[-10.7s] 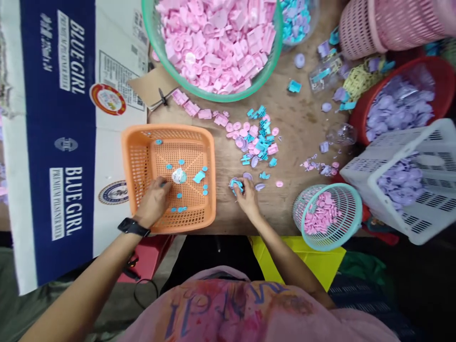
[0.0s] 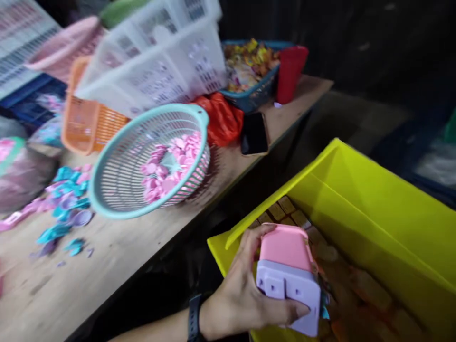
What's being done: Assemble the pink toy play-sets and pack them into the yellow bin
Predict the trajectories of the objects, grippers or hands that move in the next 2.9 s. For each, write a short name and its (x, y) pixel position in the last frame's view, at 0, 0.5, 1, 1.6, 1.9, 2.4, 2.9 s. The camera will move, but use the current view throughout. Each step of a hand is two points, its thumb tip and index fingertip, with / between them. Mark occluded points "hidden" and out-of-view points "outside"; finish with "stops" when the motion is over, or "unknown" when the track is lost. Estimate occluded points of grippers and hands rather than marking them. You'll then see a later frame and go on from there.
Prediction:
pink and purple toy play-set: (287, 276) hidden hidden outside hidden outside hidden
left hand: (307, 331)/(273, 227) outside/(96, 286) outside outside outside outside outside

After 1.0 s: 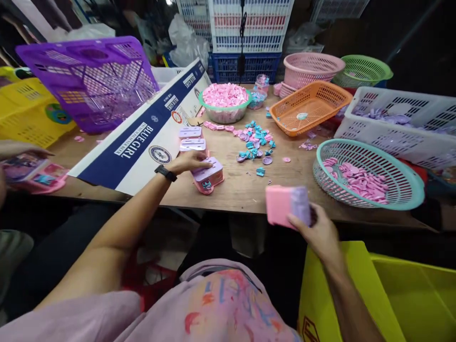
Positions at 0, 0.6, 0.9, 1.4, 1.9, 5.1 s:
pink and purple toy play-set: (208, 175) (187, 163) (181, 158) (192, 144) hidden (184, 149)
pink and purple toy play-set: (289, 206) (206, 181) (182, 182) (186, 161) hidden (187, 169)
left hand: (218, 166)/(210, 166) (196, 167)/(199, 155) (192, 169)/(197, 157) (194, 159)/(196, 143) (306, 224)/(336, 222) (241, 163)/(233, 165)
right hand: (290, 212)/(304, 205) (212, 201)/(230, 177) (183, 206)/(208, 181) unknown

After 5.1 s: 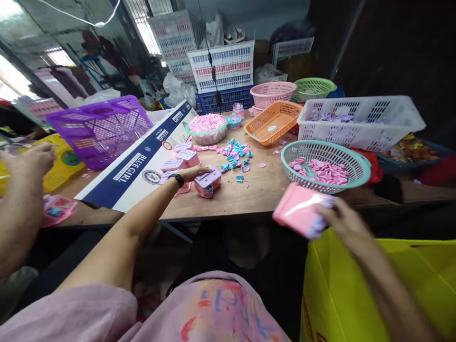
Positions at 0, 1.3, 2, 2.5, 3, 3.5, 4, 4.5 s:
pink and purple toy play-set: (187, 157) (184, 160) (174, 159) stops
pink and purple toy play-set: (208, 181) (206, 157) (205, 155) hidden hidden hidden hidden hidden
pink and purple toy play-set: (303, 211) (208, 175) (207, 170) hidden hidden hidden hidden hidden
left hand: (216, 171)/(211, 175) (189, 158)/(188, 156) (207, 171)/(213, 155) unknown
right hand: (320, 204)/(318, 204) (209, 169)/(211, 169) (212, 175)/(219, 170) outside outside outside unknown

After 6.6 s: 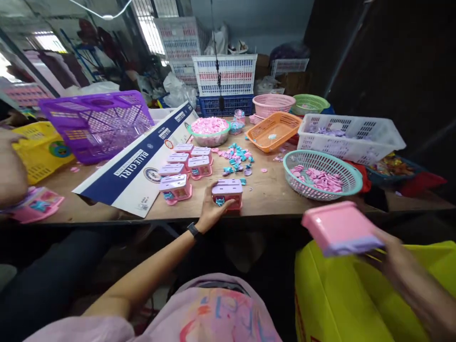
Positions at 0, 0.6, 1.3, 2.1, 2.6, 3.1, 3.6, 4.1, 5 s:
pink and purple toy play-set: (227, 197) (209, 176) stops
left hand: (235, 199)/(220, 182) (212, 184)/(207, 173) (208, 183)/(209, 174) (189, 145)/(190, 146) (192, 148)/(196, 146) (190, 145)/(188, 142) (182, 141)/(181, 140) (177, 140)/(175, 143) (180, 146)/(179, 145)

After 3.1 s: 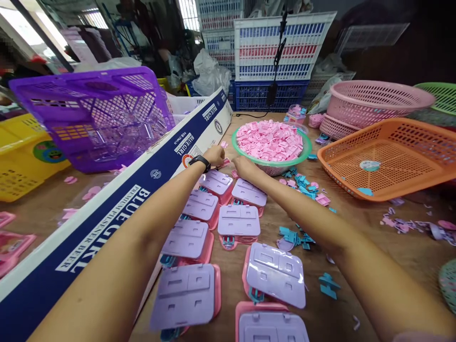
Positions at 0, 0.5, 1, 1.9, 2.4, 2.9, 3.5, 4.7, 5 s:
left hand: (223, 165)/(222, 161) (216, 169)/(213, 165) (207, 164)/(201, 168) (209, 172)/(207, 170) (199, 167)/(201, 164) (186, 184)/(184, 192) (194, 191)/(185, 195) (253, 196)/(255, 191) (242, 195)/(248, 190)

